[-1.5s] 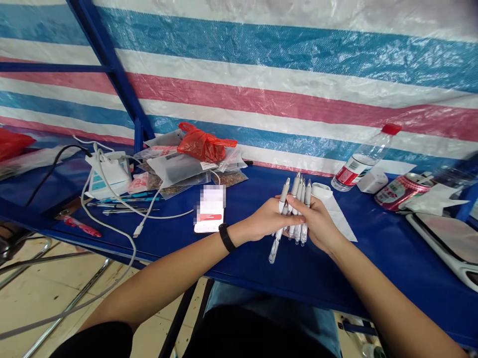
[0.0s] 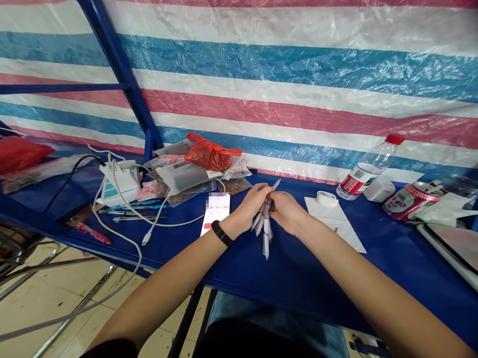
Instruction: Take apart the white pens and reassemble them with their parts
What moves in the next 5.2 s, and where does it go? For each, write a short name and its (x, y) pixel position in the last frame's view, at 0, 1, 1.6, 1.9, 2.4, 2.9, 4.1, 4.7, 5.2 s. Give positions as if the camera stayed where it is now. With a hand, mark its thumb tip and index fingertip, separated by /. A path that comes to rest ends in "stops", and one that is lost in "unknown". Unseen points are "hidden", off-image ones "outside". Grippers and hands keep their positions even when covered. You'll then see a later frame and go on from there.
white pen: hidden (288, 223) (308, 216) (321, 211) (302, 206) (304, 216) (306, 221) (298, 215) (307, 232)
white pen tip section: hidden hidden hidden hidden hidden hidden (348, 182) (351, 190) (354, 198)
left hand: (272, 187)/(273, 188) (231, 256)/(238, 253) (292, 246)/(286, 246) (323, 220)/(318, 225) (304, 201)/(301, 219) (316, 206)/(307, 222) (315, 214)/(318, 225) (301, 199)/(308, 225) (317, 213)/(296, 249)
right hand: (264, 199)/(260, 195) (281, 218)/(283, 215) unknown

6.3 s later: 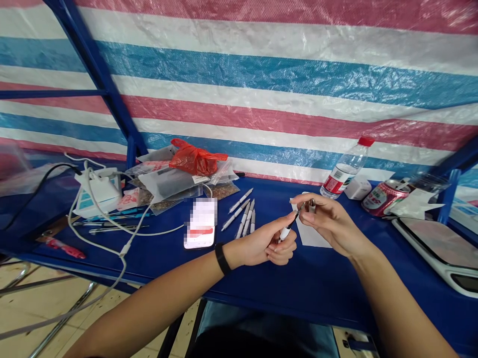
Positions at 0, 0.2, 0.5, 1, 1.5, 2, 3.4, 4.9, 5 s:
bunch of white pens: (243, 215) (243, 215) (243, 215) (243, 215) (243, 215) (243, 215) (243, 215) (270, 206) (267, 203)
white pen: (285, 232) (285, 230) (289, 235) (290, 233) (289, 215) (289, 211) (274, 208) hidden hidden
white pen tip section: (311, 206) (310, 202) (331, 194) (315, 204) (306, 204) (304, 198) (280, 201) hidden hidden
left hand: (295, 213)/(275, 249) (295, 213)/(275, 247) (299, 218)/(278, 249) (300, 221)/(287, 249) (289, 219)/(288, 228) (287, 217)/(283, 224) (267, 218)/(263, 220) (292, 204)/(278, 204) (290, 202)/(276, 205)
right hand: (300, 212)/(294, 205) (312, 196)/(304, 188) (333, 190)/(325, 178) (313, 203)/(309, 192) (290, 202)/(307, 212) (291, 198)/(287, 195) (289, 193)/(295, 214) (264, 237)/(262, 215) (261, 239)/(261, 213)

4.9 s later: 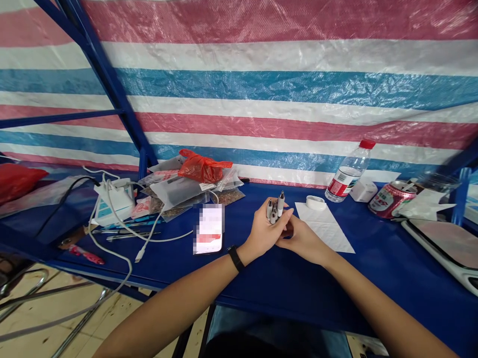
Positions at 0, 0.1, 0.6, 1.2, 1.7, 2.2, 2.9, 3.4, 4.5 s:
bunch of white pens: (275, 211) (272, 208) (286, 216) (288, 224) (294, 219) (294, 222) (294, 218) (274, 207) (251, 219)
left hand: (296, 208)/(283, 209) (294, 206)/(281, 210) (302, 232)/(295, 215) (292, 231)/(293, 220) (294, 233)/(298, 222) (304, 241)/(301, 239) (297, 233)/(300, 223) (292, 215)/(283, 213) (288, 218)/(288, 226)
right hand: (270, 241)/(267, 220) (268, 243)/(267, 218) (277, 224)/(273, 205) (279, 223)/(274, 200) (280, 215)/(274, 208) (277, 221)/(272, 215) (282, 212)/(275, 209) (294, 200)/(297, 210) (288, 206)/(295, 215)

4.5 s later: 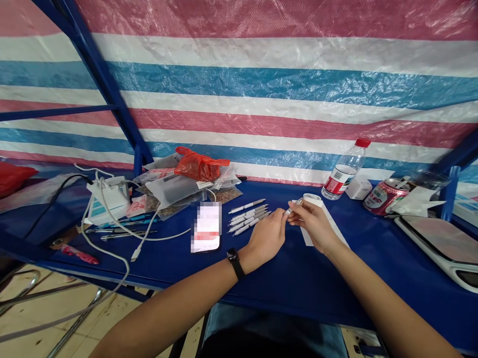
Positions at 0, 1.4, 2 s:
left hand: (284, 215)/(284, 222) (297, 210)/(288, 220) (294, 210)/(290, 222)
right hand: (284, 203)/(291, 212) (291, 204)/(287, 190) (292, 203)/(289, 191)

